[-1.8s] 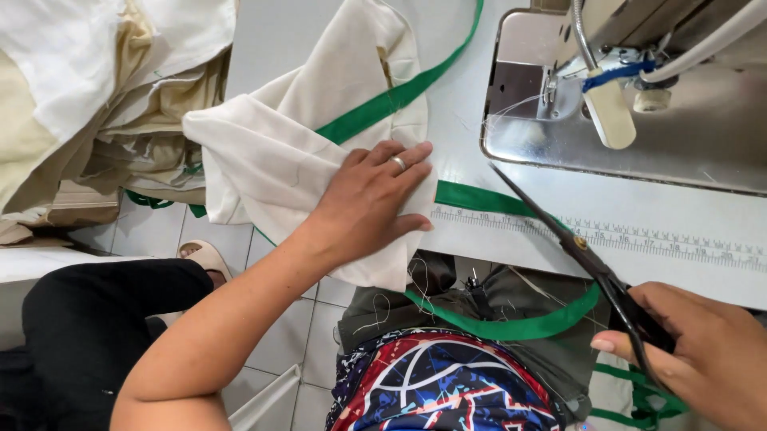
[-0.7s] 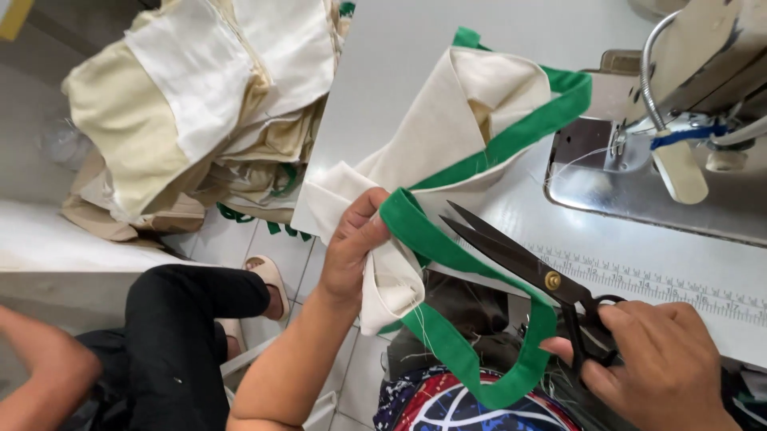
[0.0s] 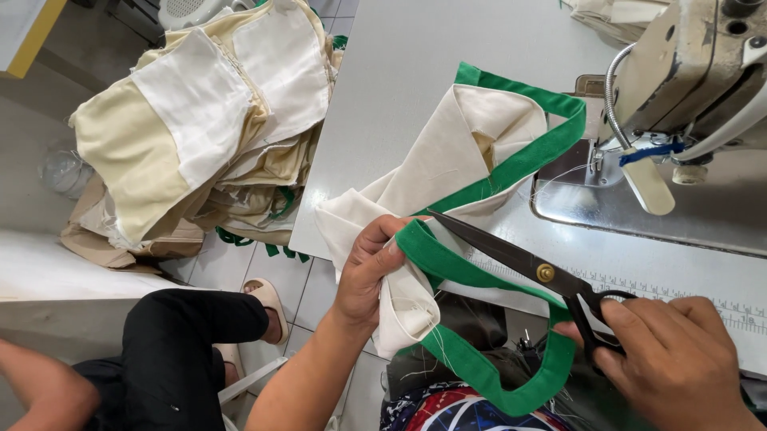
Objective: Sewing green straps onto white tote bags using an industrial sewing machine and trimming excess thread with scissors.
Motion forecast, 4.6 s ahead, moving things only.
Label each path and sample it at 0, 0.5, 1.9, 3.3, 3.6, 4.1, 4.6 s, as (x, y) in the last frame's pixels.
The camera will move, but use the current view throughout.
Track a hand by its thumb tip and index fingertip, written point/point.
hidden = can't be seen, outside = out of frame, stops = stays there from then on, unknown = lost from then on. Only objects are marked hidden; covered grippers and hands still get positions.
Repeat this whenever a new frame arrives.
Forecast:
white tote bag with green straps: (425, 192) (409, 187) (383, 175) (379, 188) (378, 185) (376, 191) (394, 191)
large black scissors: (556, 279) (620, 301) outside stops
left hand: (402, 245)/(408, 244) (432, 239)/(440, 236) (393, 203)/(389, 203) (290, 290)/(283, 267) (296, 168)/(275, 167) (368, 270)/(337, 192) (340, 154)/(345, 152)
right hand: (603, 330)/(612, 316) (627, 377)/(659, 342) (609, 209)/(618, 218) (420, 206)/(421, 193) (447, 199)/(442, 189) (435, 221)/(423, 212) (461, 267)/(447, 248)

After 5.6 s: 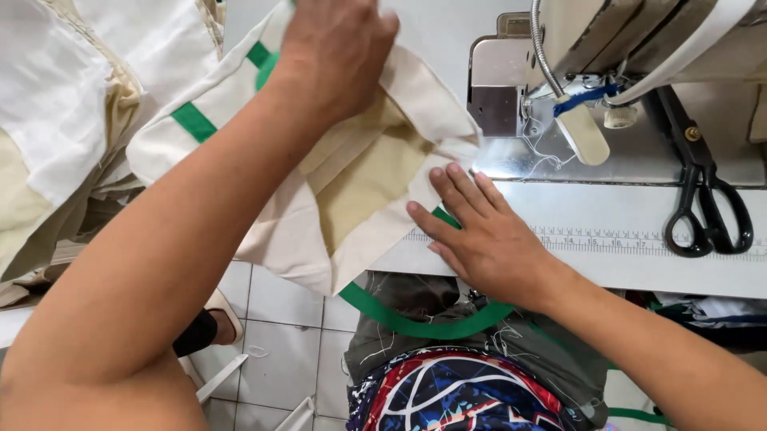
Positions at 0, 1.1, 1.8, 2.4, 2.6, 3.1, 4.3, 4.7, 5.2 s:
white tote bag with green straps: (318, 162) (365, 174) (354, 184) (380, 261) (380, 257) (365, 242) (369, 243) (380, 242) (393, 249)
left hand: (355, 51)/(376, 40) (408, 42)/(442, 33) (448, 209)/(463, 126) (451, 219)/(398, 133) (447, 223)/(400, 132) (412, 161)/(417, 159) (443, 209)/(407, 148) (399, 158)/(400, 160) (393, 181)/(403, 161)
right hand: (433, 245)/(410, 203) (407, 282)/(391, 246) (441, 292)/(415, 270) (497, 255)/(490, 240) (462, 221)/(458, 205) (441, 233)/(442, 207) (449, 214)/(443, 204) (436, 202)/(440, 203) (455, 218)/(460, 210)

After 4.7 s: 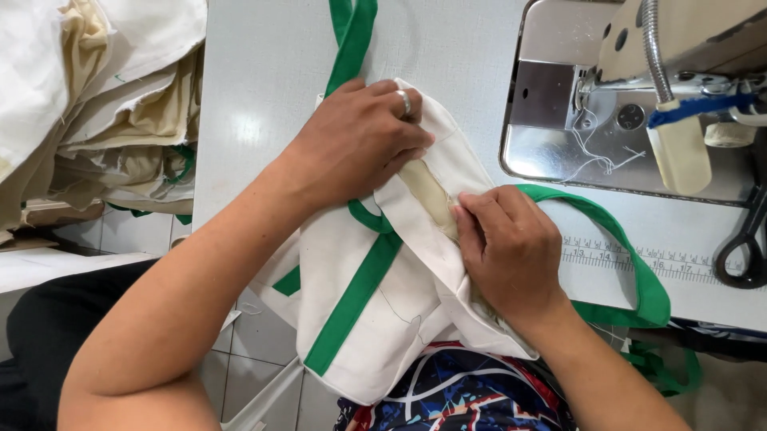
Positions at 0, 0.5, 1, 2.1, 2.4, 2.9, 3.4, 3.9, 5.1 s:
white tote bag with green straps: (389, 245) (403, 254) (412, 261) (348, 224) (345, 233) (334, 221) stops
small brown cardboard square: hidden hidden hidden hidden (512, 224) (455, 175) (460, 176) (454, 187) (440, 174)
left hand: (420, 146)/(420, 148) (410, 174)/(424, 150) (413, 182)/(424, 145) (441, 203)/(429, 128) (439, 217)/(422, 124) (433, 208)/(423, 166) (437, 217)/(422, 154) (438, 214)/(417, 175) (440, 211)/(399, 192)
right hand: (459, 204)/(464, 205) (479, 224)/(487, 216) (498, 231)/(499, 232) outside (519, 222)/(534, 213) (463, 179)/(479, 198) (464, 178)/(478, 166) (464, 180)/(474, 187) (458, 165)/(472, 177)

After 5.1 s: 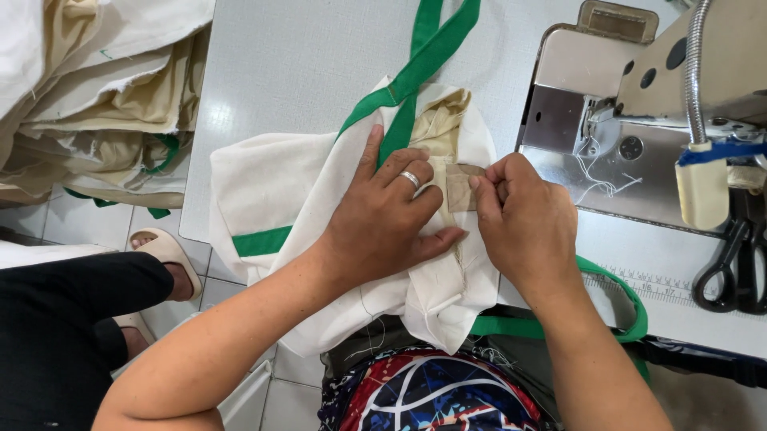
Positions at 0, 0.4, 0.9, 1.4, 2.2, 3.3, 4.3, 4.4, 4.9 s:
white tote bag with green straps: (360, 225) (360, 224) (365, 216) (360, 218) (349, 222) (372, 217) (389, 217) (406, 223) (419, 232)
small brown cardboard square: (465, 188) (464, 186) (445, 191) (456, 181) (470, 177) hidden outside stops
left hand: (464, 225)/(426, 204) (466, 229)/(454, 187) (475, 237)/(454, 192) (480, 248)/(451, 194) (472, 248)/(459, 187) (474, 262)/(460, 191) (484, 255)/(467, 195) (503, 260)/(484, 204) (480, 259)/(484, 206)
right hand: (480, 180)/(494, 193) (476, 180)/(489, 196) (699, 234)/(701, 226) outside (477, 213)/(472, 207) (491, 202)/(506, 207) (699, 268)/(699, 257) (589, 276)/(587, 266) (521, 238)/(513, 230)

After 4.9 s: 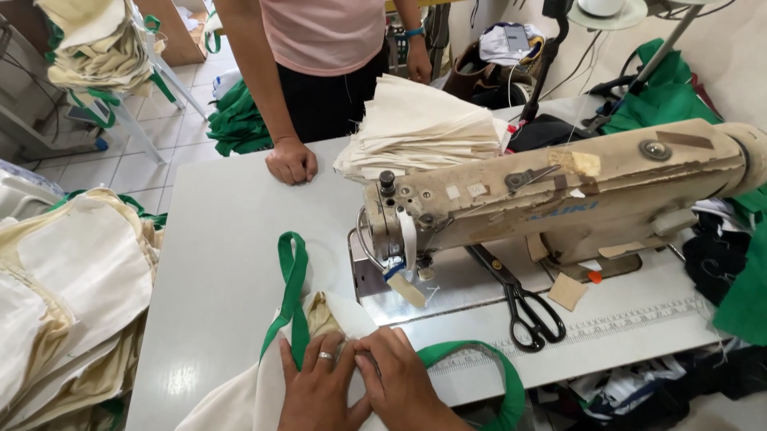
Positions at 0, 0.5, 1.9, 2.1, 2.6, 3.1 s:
white tote bag with green straps: (306, 383) (284, 403) (284, 396) stops

